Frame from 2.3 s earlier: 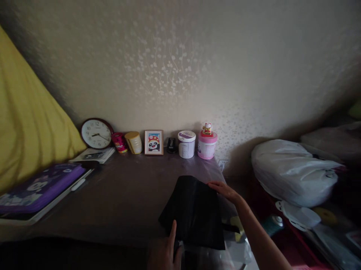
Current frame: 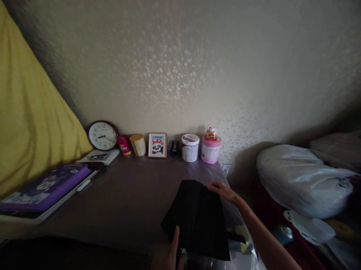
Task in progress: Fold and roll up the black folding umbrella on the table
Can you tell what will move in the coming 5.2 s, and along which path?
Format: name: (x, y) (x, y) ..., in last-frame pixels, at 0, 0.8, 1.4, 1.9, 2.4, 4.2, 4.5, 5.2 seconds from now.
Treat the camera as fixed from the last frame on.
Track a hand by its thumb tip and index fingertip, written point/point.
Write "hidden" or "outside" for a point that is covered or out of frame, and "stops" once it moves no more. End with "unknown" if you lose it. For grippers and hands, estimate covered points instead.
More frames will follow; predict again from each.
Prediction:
right hand: (208, 187)/(212, 193) (211, 193)/(213, 197) (219, 190)/(219, 194) (218, 193)/(220, 201) (205, 182)/(204, 181) (188, 192)/(184, 189) (195, 184)/(190, 181) (189, 190)/(185, 188)

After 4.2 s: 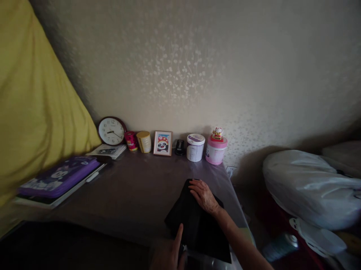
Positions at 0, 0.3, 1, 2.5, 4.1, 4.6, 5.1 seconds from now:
right hand: (192, 190)/(188, 187) (199, 184)/(195, 180) (193, 189)/(189, 186) (218, 198)/(216, 204) (193, 192)/(191, 187) (189, 198)/(185, 194) (190, 192)/(187, 188)

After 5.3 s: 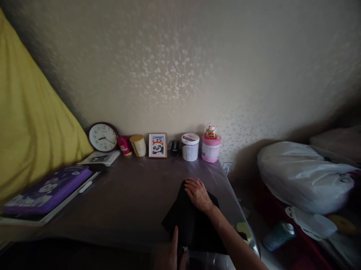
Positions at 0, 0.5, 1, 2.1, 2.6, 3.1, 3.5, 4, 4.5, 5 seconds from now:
right hand: (186, 189)/(183, 186) (221, 196)/(218, 195) (215, 199)/(215, 198) (202, 223)/(195, 219) (206, 239)/(200, 238) (218, 205)/(217, 207) (217, 204)/(216, 207) (215, 203)/(214, 206) (203, 193)/(203, 191) (191, 191)/(193, 187)

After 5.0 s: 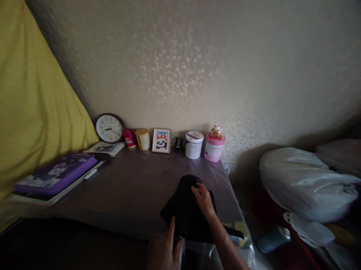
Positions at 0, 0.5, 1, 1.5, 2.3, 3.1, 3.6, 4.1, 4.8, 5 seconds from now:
left hand: (177, 239)/(173, 218) (176, 238)/(167, 213) (175, 239)/(178, 217) (176, 238)/(178, 216) (176, 237)/(175, 216) stops
right hand: (193, 187)/(194, 184) (189, 193)/(186, 188) (193, 198)/(187, 196) (199, 190)/(189, 186) (216, 196)/(212, 194) (203, 207)/(198, 206) (213, 209)/(208, 206) (214, 197)/(211, 198) (204, 190)/(202, 190) (197, 186)/(198, 184)

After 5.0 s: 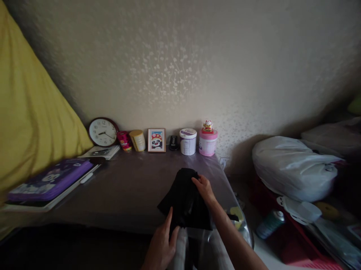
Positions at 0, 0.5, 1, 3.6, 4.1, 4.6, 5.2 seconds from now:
right hand: (193, 178)/(193, 177) (186, 181)/(185, 175) (182, 190)/(179, 191) (213, 189)/(208, 190) (195, 198)/(190, 194) (188, 234)/(181, 228) (211, 195)/(210, 190)

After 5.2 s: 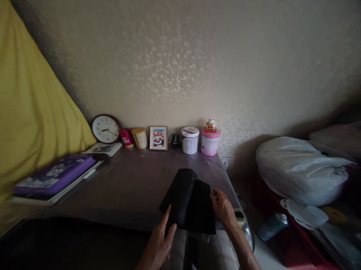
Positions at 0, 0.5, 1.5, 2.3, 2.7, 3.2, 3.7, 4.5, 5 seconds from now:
black folding umbrella: (187, 202) (188, 202) (187, 201) (186, 199) (183, 198) stops
right hand: (212, 195)/(211, 190) (211, 193)/(211, 191) (208, 190)/(209, 191) (207, 187)/(207, 190) (199, 180)/(200, 180) (186, 176)/(188, 175) (178, 190)/(175, 188) (181, 188)/(178, 186) (193, 171)/(188, 168)

